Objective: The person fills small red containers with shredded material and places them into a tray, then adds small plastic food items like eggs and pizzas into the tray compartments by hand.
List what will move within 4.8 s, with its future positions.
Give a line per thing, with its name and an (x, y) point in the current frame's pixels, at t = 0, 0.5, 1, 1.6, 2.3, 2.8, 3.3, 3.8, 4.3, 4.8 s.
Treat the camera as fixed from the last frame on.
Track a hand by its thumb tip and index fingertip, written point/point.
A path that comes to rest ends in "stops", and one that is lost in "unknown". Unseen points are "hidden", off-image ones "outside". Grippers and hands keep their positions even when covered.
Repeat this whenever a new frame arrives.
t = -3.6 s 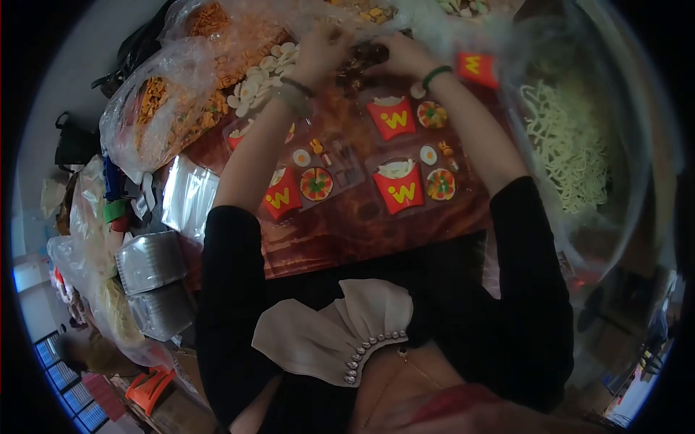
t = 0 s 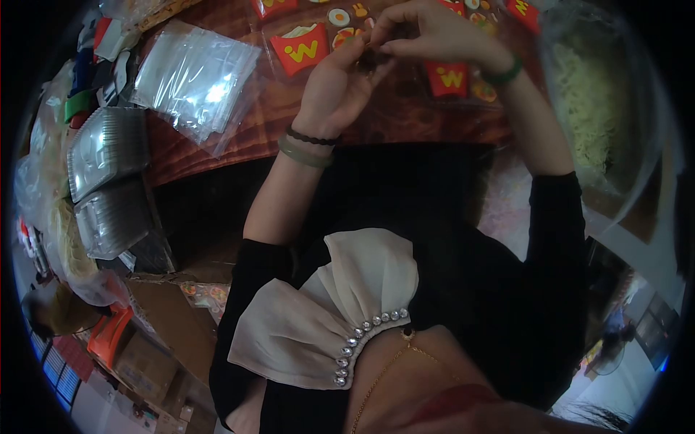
handful of small brown toy food pieces: (367, 60) (372, 40) (367, 34) (350, 39) (358, 24) (440, 55) (468, 107) (478, 105) (487, 98) (503, 85)
left hand: (356, 39)/(378, 29) (360, 24)/(378, 16) (353, 12)/(370, 13) (337, 12)/(354, 14) (340, 3)/(368, 0) (444, 33)/(463, 36) (478, 87)/(493, 95) (481, 78)/(505, 94) (499, 68)/(517, 81) (509, 69)/(521, 76)

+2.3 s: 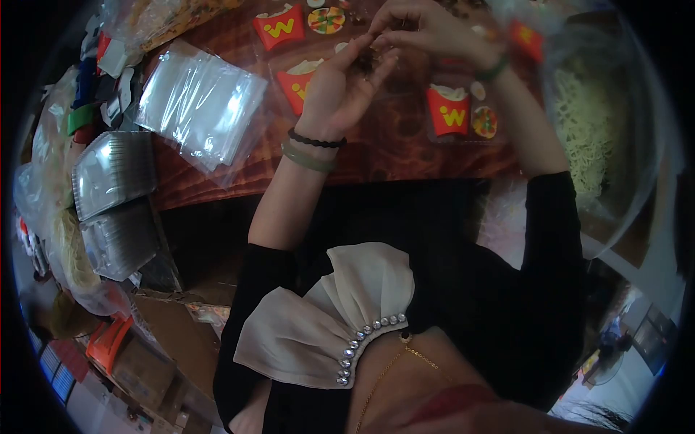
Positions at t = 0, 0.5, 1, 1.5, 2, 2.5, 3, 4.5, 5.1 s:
handful of small brown toy food pieces: (365, 61) (450, 99) (474, 147) (484, 147) (493, 140) (510, 127) (484, 114) hidden hidden
left hand: (348, 42)/(376, 38) (450, 77)/(468, 77) (479, 127)/(493, 133) (483, 119)/(505, 134) (501, 110)/(518, 120) (511, 111)/(521, 116) (491, 93)/(499, 95) outside outside
right hand: (396, 44)/(391, 37) (486, 84)/(483, 77) (506, 126)/(505, 119) (506, 140)/(506, 130) (500, 138)/(496, 129) (521, 115)/(514, 109) (502, 55)/(500, 53) (514, 65)/(514, 62) outside

